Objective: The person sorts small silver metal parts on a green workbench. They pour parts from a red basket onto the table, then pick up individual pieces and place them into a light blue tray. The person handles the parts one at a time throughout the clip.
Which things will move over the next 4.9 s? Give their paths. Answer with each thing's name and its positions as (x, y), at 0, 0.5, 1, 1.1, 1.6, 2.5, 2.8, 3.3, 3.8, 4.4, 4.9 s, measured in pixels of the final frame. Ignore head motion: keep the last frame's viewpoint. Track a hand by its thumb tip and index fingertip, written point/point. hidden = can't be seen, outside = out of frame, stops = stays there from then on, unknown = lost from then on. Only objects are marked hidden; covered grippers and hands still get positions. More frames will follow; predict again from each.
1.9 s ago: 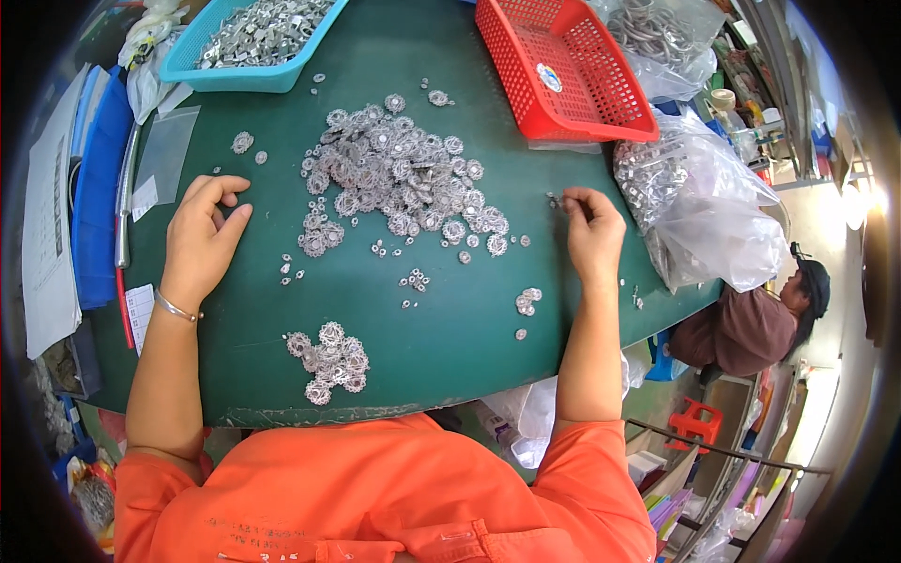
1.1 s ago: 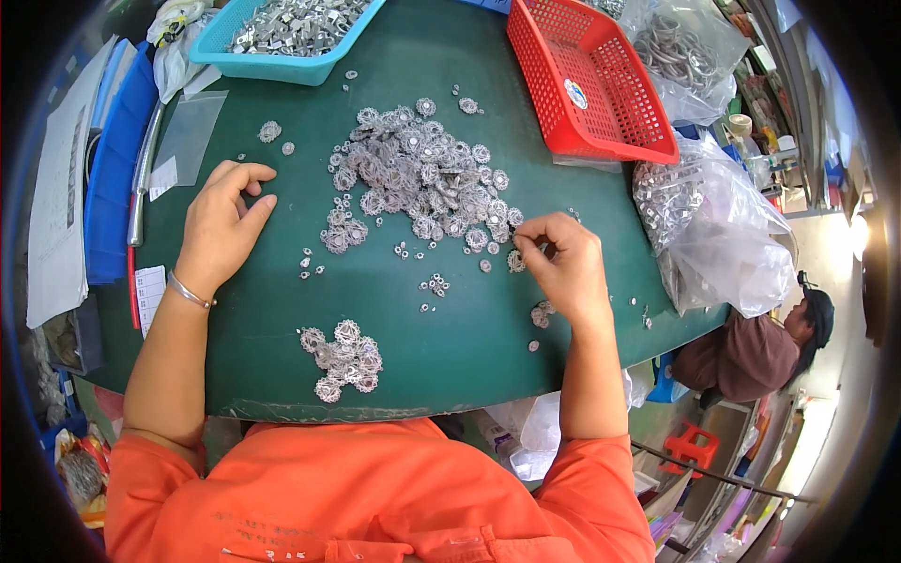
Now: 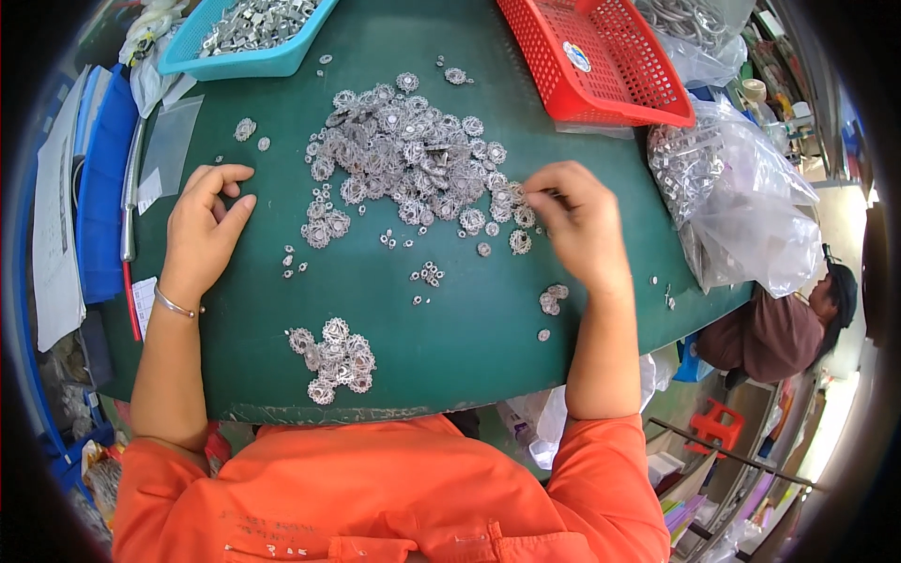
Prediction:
small silver disc: (543, 335) (543, 335) (543, 335) (543, 335) (543, 335) (543, 335) (543, 335) (546, 321) (563, 310) stops
small silver oval piece: (552, 232) (552, 232) (552, 232) (552, 232) (549, 230) (578, 196) (587, 195) (587, 195) hidden hidden hidden
bunch of tiny silver beads: (428, 274) (428, 274) (428, 274) (428, 274) (428, 274) (428, 274) (428, 274) (428, 274) (428, 274) (452, 288) (473, 286)
left hand: (243, 203)/(244, 174) (242, 202)/(244, 174) (240, 201)/(243, 174) (240, 201)/(242, 175) (242, 199)/(242, 173) (241, 199)/(242, 172) (244, 195)/(245, 169) (245, 193)/(247, 168) (253, 194)/(254, 170) stops
right hand: (536, 198)/(536, 188) (554, 200)/(551, 188) (573, 194)/(562, 178) (569, 190)/(559, 175) (554, 235)/(553, 219) (578, 204)/(584, 198) (569, 242)/(566, 230) (547, 322)/(554, 311) (450, 278)/(442, 261) (456, 288)/(454, 272) (490, 281)/(482, 271)

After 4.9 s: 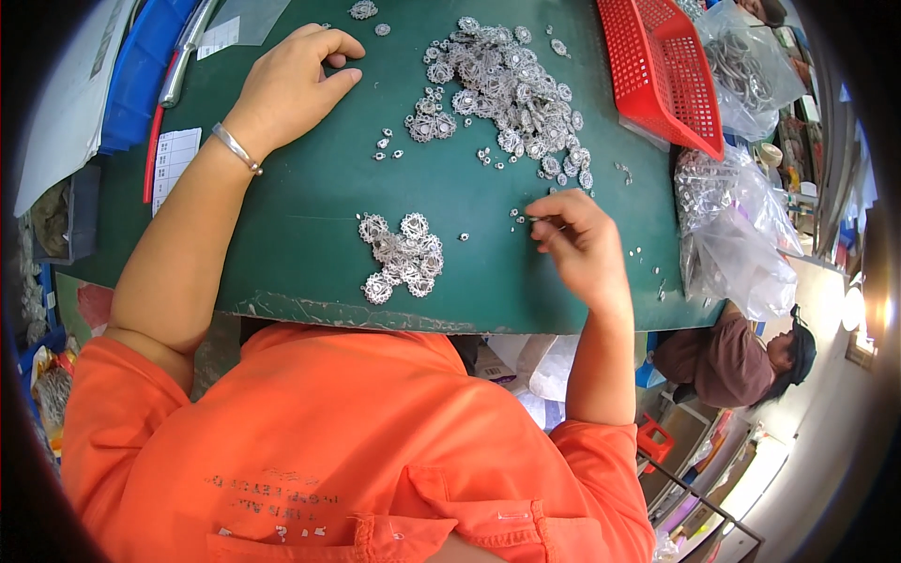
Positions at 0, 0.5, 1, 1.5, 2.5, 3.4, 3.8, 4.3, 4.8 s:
large silver filigree disc: (586, 179) (586, 179) (586, 179) (586, 179) (586, 179) (585, 200) (424, 236) hidden hidden
bunch of tiny silver beads: (536, 222) (522, 218) (504, 188) (484, 157) (627, 177) stops
large silver filigree disc: hidden hidden hidden hidden hidden hidden (422, 128) (422, 128) (445, 168)
right hand: (543, 225)/(539, 214) (521, 221)/(519, 208) (481, 235)/(477, 220) (479, 162)/(483, 149) (635, 181)/(633, 171) (570, 211)/(585, 204) (445, 243)/(444, 223) (474, 169)/(469, 148) (464, 183)/(467, 169)

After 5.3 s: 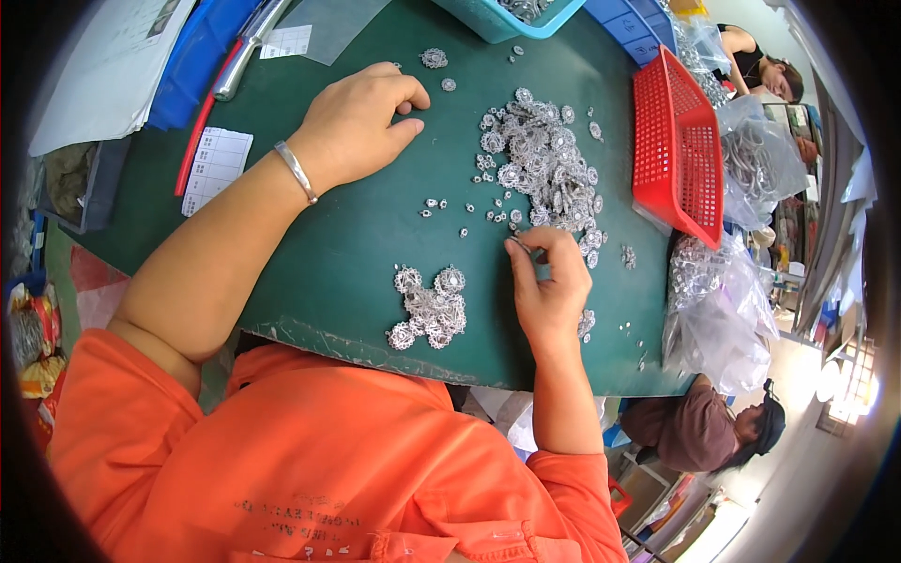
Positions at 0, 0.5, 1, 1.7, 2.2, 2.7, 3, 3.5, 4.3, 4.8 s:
small silver disc: (449, 84) (449, 84) (449, 84) (449, 84) (434, 80) (554, 184) (613, 253) (589, 312) hidden hidden
small silver disc: (565, 269) (565, 269) (565, 269) (565, 269) (565, 269) (565, 269) (565, 269) (565, 269) (568, 250) (598, 324)
left hand: (411, 123)/(417, 105) (405, 108)/(416, 93) (373, 66)/(372, 25) (375, 67)/(375, 29) (375, 64)/(373, 29) (357, 51)/(361, 26) (350, 48)/(354, 25) (345, 44)/(351, 21) (347, 47)/(354, 22) (348, 51)/(355, 27)
right hand: (512, 247)/(525, 241) (490, 220)/(480, 200) (444, 67)/(447, 54) (532, 56)/(536, 51) (442, 88)/(441, 73) (438, 100)/(438, 82) (599, 260)/(608, 244) (588, 320)/(593, 308) (562, 261)/(562, 247) (596, 326)/(599, 315)

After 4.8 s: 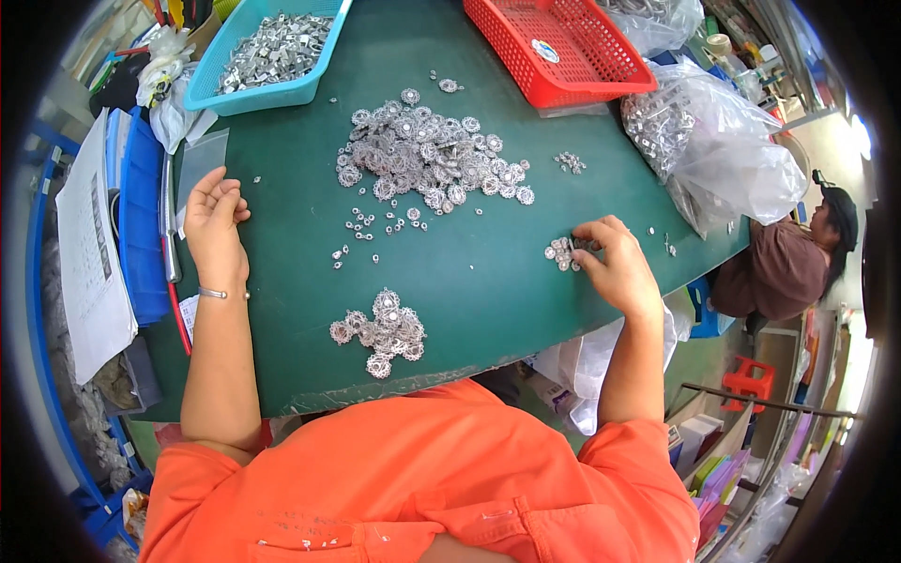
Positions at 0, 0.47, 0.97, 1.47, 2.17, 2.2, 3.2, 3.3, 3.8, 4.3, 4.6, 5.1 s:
large silver filigree disc: hidden (497, 210) (446, 269) hidden hidden hidden hidden hidden hidden hidden hidden hidden
large silver filigree disc: hidden (474, 217) (474, 217) (384, 317) hidden hidden hidden hidden hidden hidden hidden hidden
large silver filigree disc: (525, 196) (525, 196) (525, 196) (525, 196) (511, 232) (508, 234) (418, 294) stops
large silver filigree disc: hidden hidden hidden hidden (437, 197) (437, 197) (441, 196) (447, 200) (478, 213) hidden hidden hidden
right hand: (585, 246)/(581, 235) (535, 212)/(518, 191) (454, 280)/(458, 251) (417, 300)/(416, 291) (498, 238)/(502, 225) (493, 243)/(499, 230) (443, 203)/(444, 189) (453, 203)/(460, 192) (480, 213)/(474, 203) (466, 212)/(463, 202) (550, 200)/(552, 195) (510, 225)/(503, 215)

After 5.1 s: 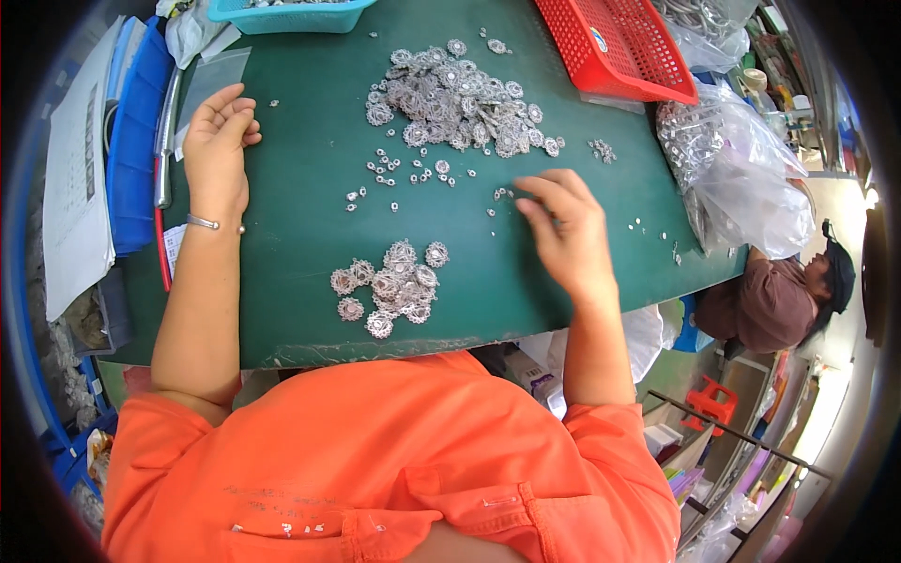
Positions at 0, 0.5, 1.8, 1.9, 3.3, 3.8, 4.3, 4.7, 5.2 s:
bunch of tiny silver beads: (386, 167) (386, 167) (390, 183) (405, 189) (407, 190) (410, 186) stops
right hand: (537, 200)/(533, 188) (483, 198)/(484, 171) (388, 191)/(381, 158) (395, 188)/(386, 163) (396, 193)/(384, 176) (397, 191)/(385, 186) (424, 142)/(417, 131) (406, 181)/(391, 174) outside

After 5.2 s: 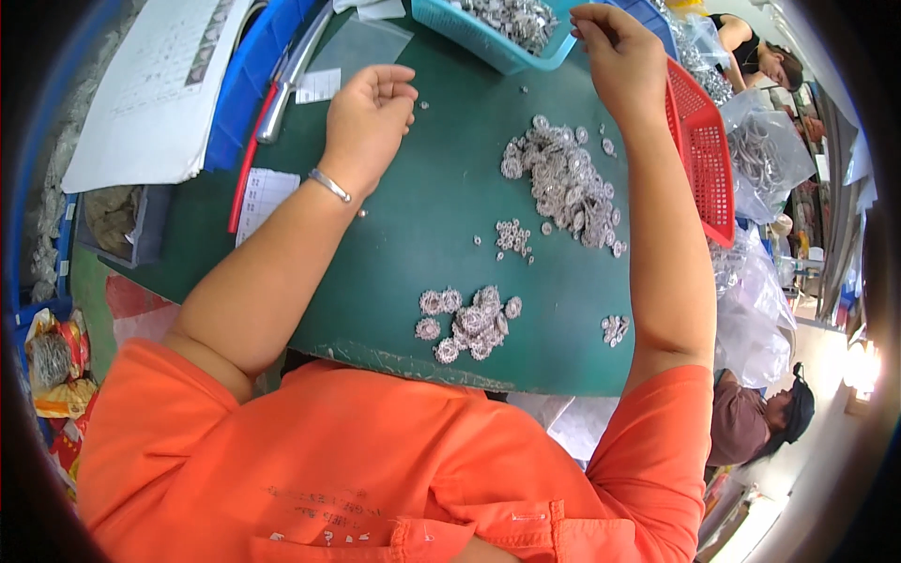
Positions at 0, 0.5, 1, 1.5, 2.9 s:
bunch of tiny silver beads: (512, 236) (488, 249) (565, 264) (619, 276) (655, 278)
left hand: (408, 101)/(411, 76) (406, 98)/(410, 73) (392, 96)/(395, 74) (381, 93)/(386, 71) (385, 97)/(390, 75)
right hand: (580, 31)/(573, 19) (486, 252)/(483, 234) (545, 281)/(543, 269) (635, 282)/(634, 270) (593, 248)/(593, 234)

